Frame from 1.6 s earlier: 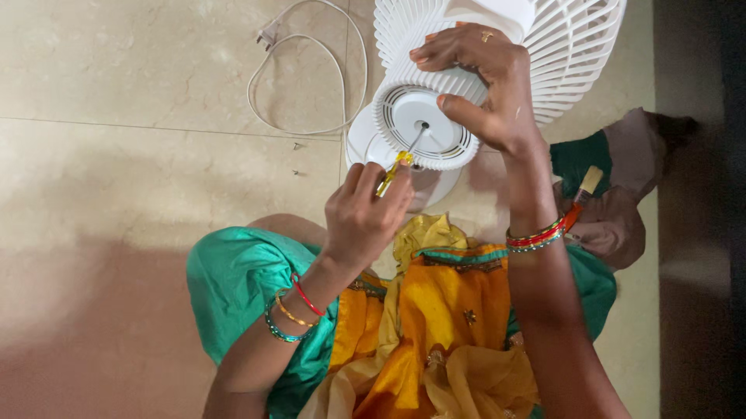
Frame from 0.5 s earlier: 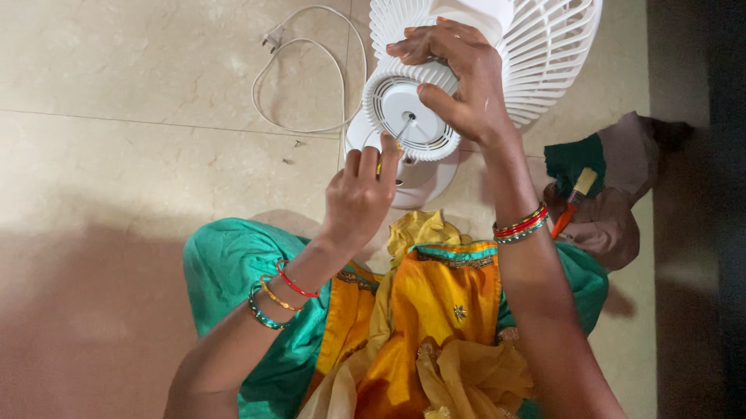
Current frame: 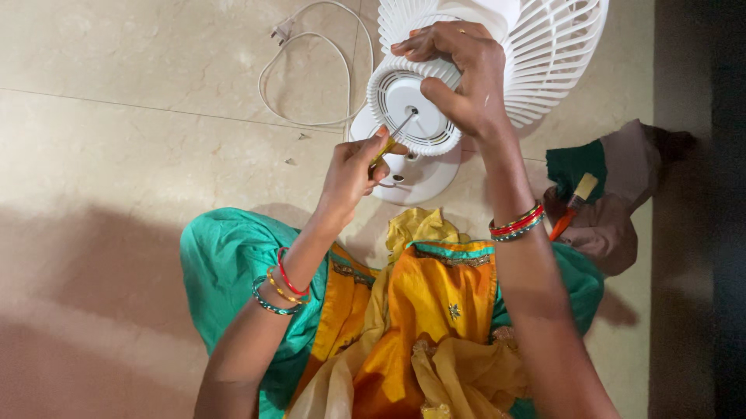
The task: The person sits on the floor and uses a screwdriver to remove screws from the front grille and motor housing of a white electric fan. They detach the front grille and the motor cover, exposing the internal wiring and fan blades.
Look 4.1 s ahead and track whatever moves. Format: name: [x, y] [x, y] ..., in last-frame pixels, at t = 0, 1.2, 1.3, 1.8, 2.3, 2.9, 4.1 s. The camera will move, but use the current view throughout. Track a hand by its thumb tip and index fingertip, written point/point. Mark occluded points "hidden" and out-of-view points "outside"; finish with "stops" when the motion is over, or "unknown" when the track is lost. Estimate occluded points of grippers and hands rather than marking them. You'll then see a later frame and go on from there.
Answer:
yellow-handled screwdriver: [388, 141] [386, 138] [385, 138] [386, 138] [378, 138] [400, 126] [385, 143]
left hand: [385, 130]/[402, 152] [390, 145]/[379, 132] [391, 144]/[380, 134] [388, 143]/[378, 140] [392, 136]/[382, 133] [404, 122]/[400, 107] [382, 158]/[375, 137]

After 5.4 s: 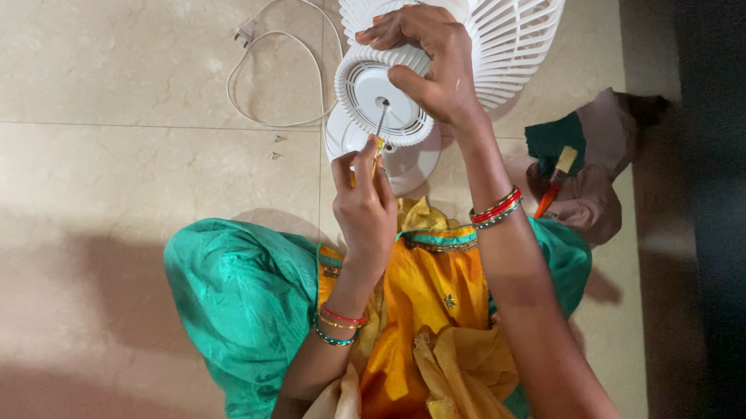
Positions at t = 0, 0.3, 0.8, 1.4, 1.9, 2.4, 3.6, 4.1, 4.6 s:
yellow-handled screwdriver: [378, 142] [376, 138] [367, 140] [366, 140] [367, 141] [375, 135] [349, 141] [367, 148] [373, 145]
left hand: [377, 169]/[371, 139] [376, 166]/[370, 130] [361, 142]/[362, 145] [359, 139]/[356, 141] [372, 146]/[364, 151] [369, 140]/[380, 157] [363, 144]/[358, 139] [370, 158]/[362, 142] [373, 160]/[371, 142]

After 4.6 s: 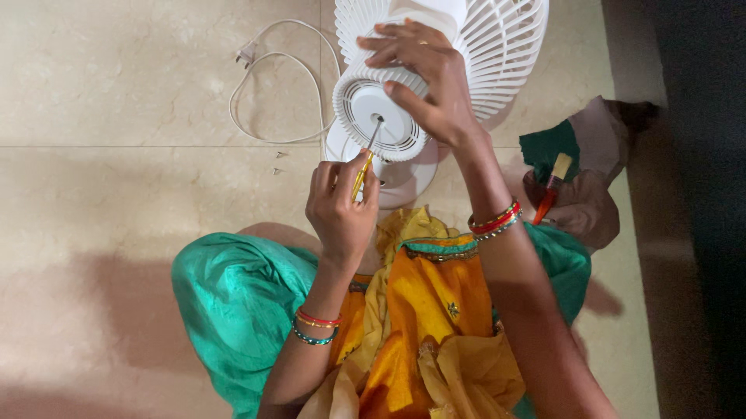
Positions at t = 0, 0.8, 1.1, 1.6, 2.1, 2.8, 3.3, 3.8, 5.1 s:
left hand: [368, 170]/[365, 153] [359, 163]/[354, 144] [354, 157]/[353, 148] [367, 165]/[353, 156] [366, 163]/[358, 159] [364, 165]/[361, 159] [356, 163]/[365, 162] [364, 166]/[353, 147] [363, 164]/[350, 156]
right hand: [397, 90]/[384, 58] [427, 102]/[445, 29] [414, 108]/[436, 40] [411, 119]/[426, 50] [411, 119]/[427, 53] [414, 108]/[424, 47] stops

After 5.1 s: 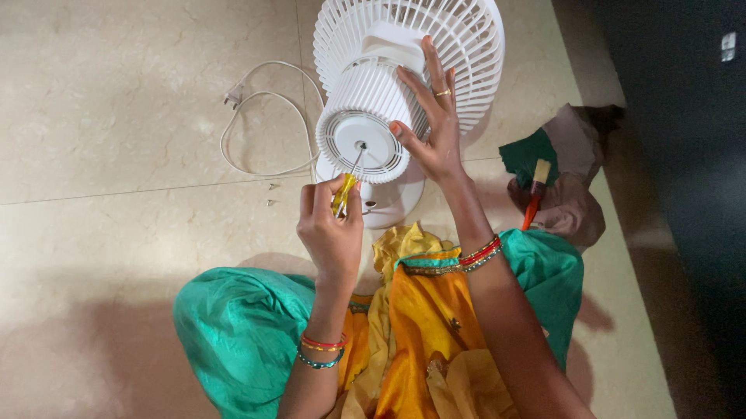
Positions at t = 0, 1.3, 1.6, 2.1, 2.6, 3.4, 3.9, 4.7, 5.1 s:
yellow-handled screwdriver: [350, 179] [347, 184] [347, 182] [349, 182] [351, 183] [354, 181] [348, 182] [357, 164] [358, 158]
left hand: [354, 186]/[342, 179] [356, 185]/[335, 185] [355, 185]/[340, 186] [353, 185]/[347, 192] [354, 187]/[347, 193] [348, 187]/[358, 200] [362, 179]/[346, 180] [366, 156]/[357, 147] [365, 155]/[356, 150]
right hand: [395, 126]/[400, 73] [392, 125]/[398, 74] [390, 124]/[403, 78] [374, 124]/[407, 78] [374, 124]/[405, 79] [375, 123]/[407, 78] [394, 146]/[449, 96] [396, 148]/[456, 104] [374, 169]/[426, 106]

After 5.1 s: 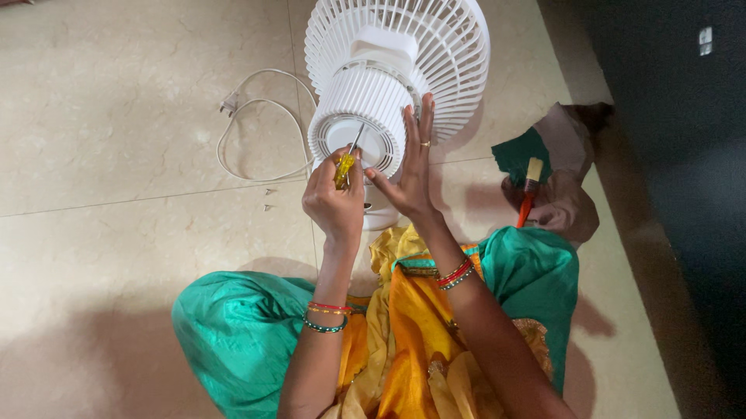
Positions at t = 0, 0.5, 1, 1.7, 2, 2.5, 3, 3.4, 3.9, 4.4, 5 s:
yellow-handled screwdriver: [347, 159] [351, 157] [343, 190] [343, 186] stops
left hand: [354, 156]/[345, 151] [355, 159]/[341, 148] [346, 198]/[334, 189] [344, 196]/[336, 182] [341, 194]/[334, 176] [340, 182]/[334, 179] [348, 185]/[340, 181] [352, 187]/[334, 183] [341, 180]/[337, 177] [350, 181]/[333, 181] [348, 184]/[337, 188]
right hand: [364, 169]/[411, 105] [354, 166]/[408, 108] [359, 167]/[413, 115] [360, 167]/[412, 113] [360, 167]/[412, 111] [363, 164]/[414, 112] [363, 163]/[413, 111] [361, 166]/[411, 110] [363, 163]/[411, 111] [363, 161]/[413, 109] [377, 160]/[395, 112]

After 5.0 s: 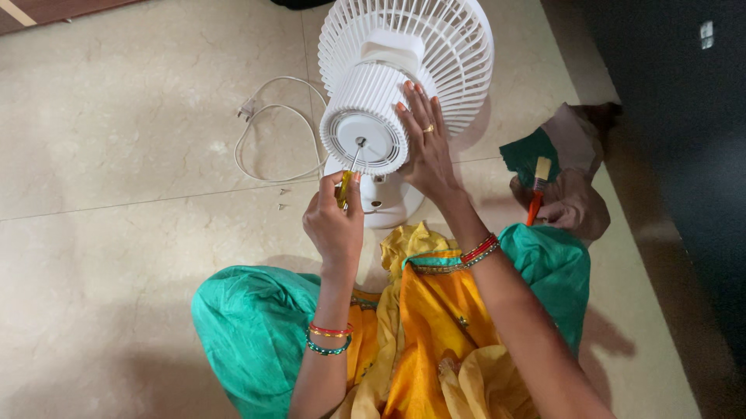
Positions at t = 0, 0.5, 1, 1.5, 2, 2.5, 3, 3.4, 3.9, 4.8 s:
yellow-handled screwdriver: [347, 176] [342, 175] [357, 155] [350, 171] [253, 203] [251, 191] [232, 199] [254, 202] [257, 183] [243, 169]
white ribbed motor cover: [369, 120] [367, 120] [371, 119] [358, 133] [261, 167] [264, 185] [269, 196] [283, 219] [289, 219] [220, 231]
small metal screw: hidden hidden hidden hidden hidden hidden [252, 198] [272, 202] [267, 191] [260, 172]
left hand: [355, 177]/[344, 180] [351, 174]/[341, 178] [364, 151]/[355, 141] [356, 170]/[344, 166] [258, 197]/[247, 196] [258, 194]/[247, 196] [243, 199]/[240, 209] [262, 202]/[260, 209] [264, 189]/[266, 193] [253, 173]/[246, 174]
right hand: [382, 155]/[399, 106] [379, 155]/[398, 103] [378, 151]/[402, 106] [376, 167]/[391, 130] [298, 197]/[286, 155] [290, 215]/[283, 162] [292, 228]/[290, 169] [292, 250]/[302, 194] [289, 254]/[303, 194] [250, 247]/[255, 200]

